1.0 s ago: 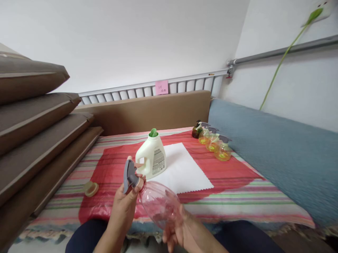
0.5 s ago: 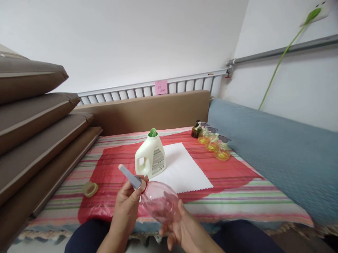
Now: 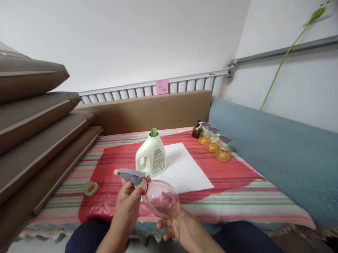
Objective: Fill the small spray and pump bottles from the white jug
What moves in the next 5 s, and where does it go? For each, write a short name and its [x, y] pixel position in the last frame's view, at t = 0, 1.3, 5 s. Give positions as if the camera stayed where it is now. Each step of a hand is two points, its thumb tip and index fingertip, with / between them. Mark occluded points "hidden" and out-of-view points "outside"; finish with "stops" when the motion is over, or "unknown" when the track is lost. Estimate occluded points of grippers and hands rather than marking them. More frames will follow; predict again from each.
pink spray bottle: [158, 198] [156, 205] [112, 152]
right hand: [175, 200]/[161, 197] [176, 204]/[153, 214] unknown

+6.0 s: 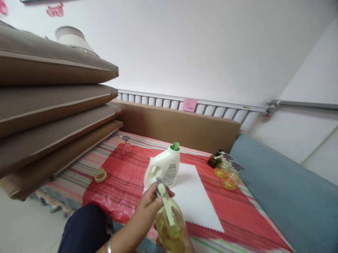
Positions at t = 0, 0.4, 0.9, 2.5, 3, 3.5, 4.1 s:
white jug with green spout: [165, 168] [165, 168] [165, 168] [165, 168] [167, 170] [165, 174] [171, 186]
yellow translucent bottle: [171, 226] [167, 220] [172, 222] hidden hidden hidden [234, 187]
grey and pale green spray head: [163, 192] [161, 179] [159, 183] [143, 162] [150, 156] [150, 150] [163, 160]
left hand: [169, 198]/[171, 195] [163, 192]/[163, 180] [169, 196]/[164, 187] [145, 160]/[150, 160] [154, 156]/[157, 156] [154, 152]/[159, 156] [166, 163]/[168, 166]

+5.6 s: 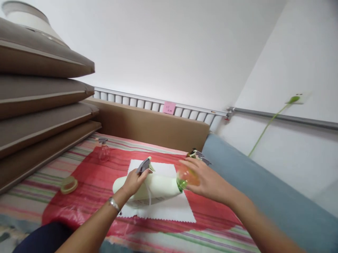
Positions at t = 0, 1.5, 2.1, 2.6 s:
white jug with green spout: [149, 187] [144, 166] stops
yellow translucent bottle: [188, 175] hidden [155, 216] [143, 215]
grey and pale green spray head: [145, 167] [117, 155] [100, 164] [120, 185]
left hand: [147, 170]/[151, 172] [119, 153]/[126, 155] [102, 165]/[116, 162] [124, 184]/[136, 190]

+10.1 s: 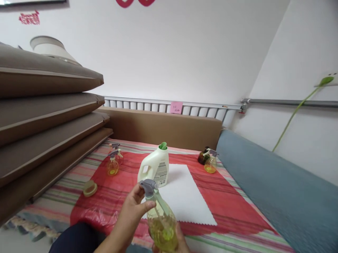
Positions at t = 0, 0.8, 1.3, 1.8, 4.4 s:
white jug with green spout: [156, 167] [156, 167] [156, 167] [156, 167] [162, 175]
yellow translucent bottle: [162, 226] [166, 227] [167, 224] [182, 221] [193, 149]
grey and pale green spray head: [149, 188] [150, 188] [125, 168] [132, 161] [153, 157]
left hand: [154, 203]/[153, 186] [157, 200]/[157, 187] [135, 171]/[132, 167] [136, 159]/[140, 158] [157, 157]/[159, 161]
right hand: [173, 220]/[162, 217] [176, 221]/[166, 216] [176, 220]/[166, 219] [186, 214]/[179, 208] [194, 154]/[190, 137]

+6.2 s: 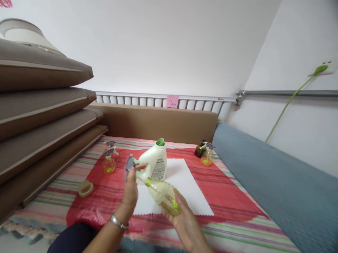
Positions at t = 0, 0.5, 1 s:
yellow translucent bottle: [164, 195] [153, 200] [150, 211]
grey and pale green spray head: [123, 165] [126, 175] [122, 178]
right hand: [177, 193]/[174, 188] [164, 213]/[168, 192] [165, 217]/[150, 211]

